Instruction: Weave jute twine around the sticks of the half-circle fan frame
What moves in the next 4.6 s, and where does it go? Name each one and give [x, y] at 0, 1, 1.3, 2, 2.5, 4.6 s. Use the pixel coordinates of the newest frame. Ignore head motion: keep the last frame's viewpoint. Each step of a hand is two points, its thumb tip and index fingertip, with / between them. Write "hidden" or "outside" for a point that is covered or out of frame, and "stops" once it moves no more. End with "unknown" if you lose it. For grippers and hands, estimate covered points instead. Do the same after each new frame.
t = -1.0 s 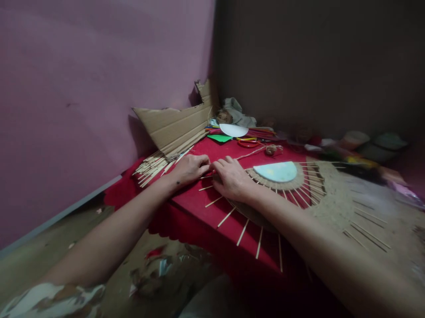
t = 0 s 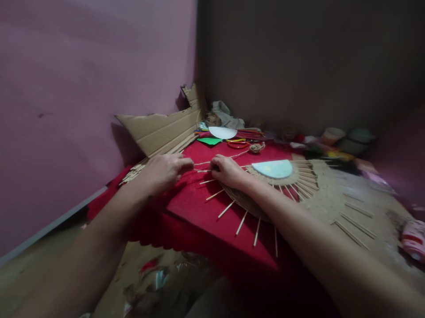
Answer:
jute twine strand: [203, 163] [225, 156] [237, 156] [254, 181] [266, 174] [292, 156]
left hand: [185, 170]/[192, 172] [217, 175]/[215, 174] [222, 172]/[214, 176] [221, 170]/[212, 172] [221, 170]/[215, 172] [223, 172]/[218, 173]
right hand: [214, 171]/[211, 172] [230, 153]/[228, 160] [239, 154]/[238, 161] [261, 188]/[256, 189] [270, 177]/[266, 181] [308, 161]/[297, 156]

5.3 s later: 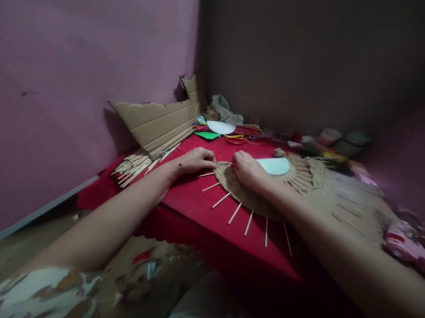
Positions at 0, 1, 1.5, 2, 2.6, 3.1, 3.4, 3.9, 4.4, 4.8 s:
jute twine strand: [230, 163] [224, 183] [220, 186] [213, 190] [203, 188] [203, 193] [204, 192] [203, 192] [206, 192] [213, 189]
left hand: [219, 167]/[215, 169] [215, 169]/[215, 169] [217, 171]/[217, 169] [216, 174]/[216, 170] [216, 174]/[216, 170] [216, 173]/[216, 167] [212, 173]/[205, 172] [199, 185]/[199, 190] [201, 194]/[200, 200] [207, 193]/[208, 198]
right hand: [236, 163]/[232, 163] [228, 183]/[225, 188] [225, 188]/[222, 192] [218, 195]/[214, 200] [200, 203]/[199, 206] [207, 219]/[201, 207] [209, 220]/[201, 207] [219, 180]/[217, 183] [218, 176]/[216, 177] [220, 177]/[217, 178]

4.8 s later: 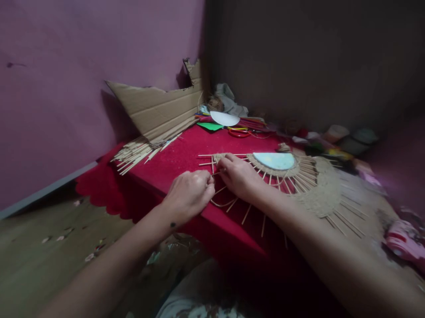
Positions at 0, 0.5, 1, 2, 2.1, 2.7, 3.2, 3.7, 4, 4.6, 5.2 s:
jute twine strand: [214, 181] [218, 186] [219, 185] [247, 191] [248, 192] [247, 206] [233, 213] [231, 217] [233, 220] [246, 218] [261, 200]
left hand: [208, 185]/[209, 190] [214, 183]/[213, 189] [214, 179]/[211, 185] [218, 160]/[219, 160] [229, 177]/[232, 174] [235, 197]/[237, 199] [231, 204]/[239, 206] [238, 202]/[237, 206] [241, 204]/[234, 204] [237, 199]/[230, 204] [218, 171]/[216, 169]
right hand: [222, 169]/[219, 170] [222, 198]/[223, 203] [222, 188]/[223, 196] [253, 196]/[254, 202] [254, 198]/[254, 204] [254, 210]/[256, 219] [242, 224]/[238, 228] [243, 236]/[241, 237] [244, 235]/[242, 236] [255, 226]/[251, 231] [268, 203]/[263, 204]

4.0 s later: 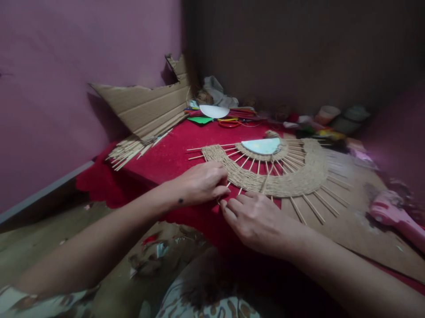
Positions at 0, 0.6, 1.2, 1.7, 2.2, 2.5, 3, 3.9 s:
jute twine strand: [220, 202] [230, 199] [247, 183] [247, 182] [251, 185] [261, 196] [256, 209] [256, 218]
left hand: [227, 188]/[221, 188] [223, 184]/[217, 189] [204, 160]/[204, 159] [212, 158]/[214, 157] [239, 184]/[244, 187] [242, 188]/[245, 192] [245, 198]/[240, 204] [253, 207]/[248, 205]
right hand: [228, 214]/[229, 216] [238, 205]/[236, 210] [254, 186]/[250, 187] [253, 186]/[249, 188] [258, 187]/[252, 191] [269, 200]/[265, 205] [267, 212]/[261, 217] [260, 224]/[257, 230]

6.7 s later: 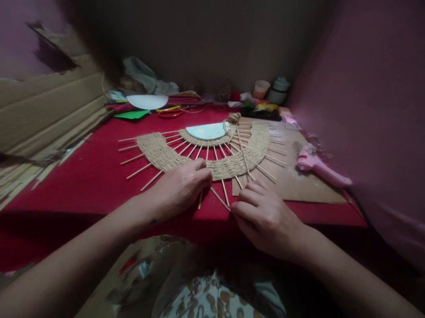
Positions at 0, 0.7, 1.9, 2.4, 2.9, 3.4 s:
half-circle stick fan frame: [209, 153] [206, 151] [203, 149] stops
jute twine strand: [229, 208] [242, 172] [228, 182] [230, 199] [247, 165] [249, 164]
left hand: [207, 180]/[205, 188] [194, 176]/[198, 168] [209, 173]/[211, 173] [206, 175]/[211, 167] [205, 170]/[210, 164] [239, 166]/[233, 154]
right hand: [237, 211]/[235, 220] [247, 169]/[246, 175] [234, 180]/[234, 186] [238, 198]/[236, 206] [250, 164]/[248, 170] [251, 165]/[248, 170]

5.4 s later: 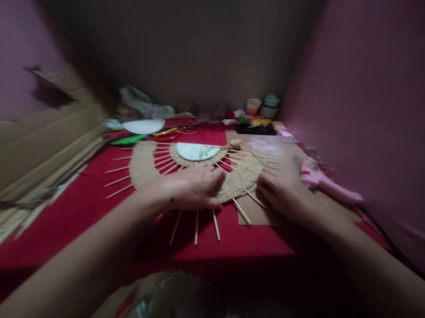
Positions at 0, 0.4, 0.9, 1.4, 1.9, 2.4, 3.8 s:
half-circle stick fan frame: [196, 172] [192, 176] [189, 170] [188, 167] [187, 166] stops
jute twine strand: [258, 182] [257, 185] [255, 184] [242, 188] [248, 186] [262, 191] [254, 165]
left hand: [220, 203]/[220, 183] [221, 210]/[220, 188] [215, 208]/[218, 184] [210, 188]/[215, 172] [233, 185]/[229, 173] [235, 186]/[230, 171] [227, 178]/[226, 169]
right hand: [261, 183]/[263, 191] [260, 185]/[263, 194] [257, 186]/[257, 192] [248, 186]/[245, 190] [254, 185]/[250, 188] [270, 191]/[266, 195] [258, 166]/[253, 168]

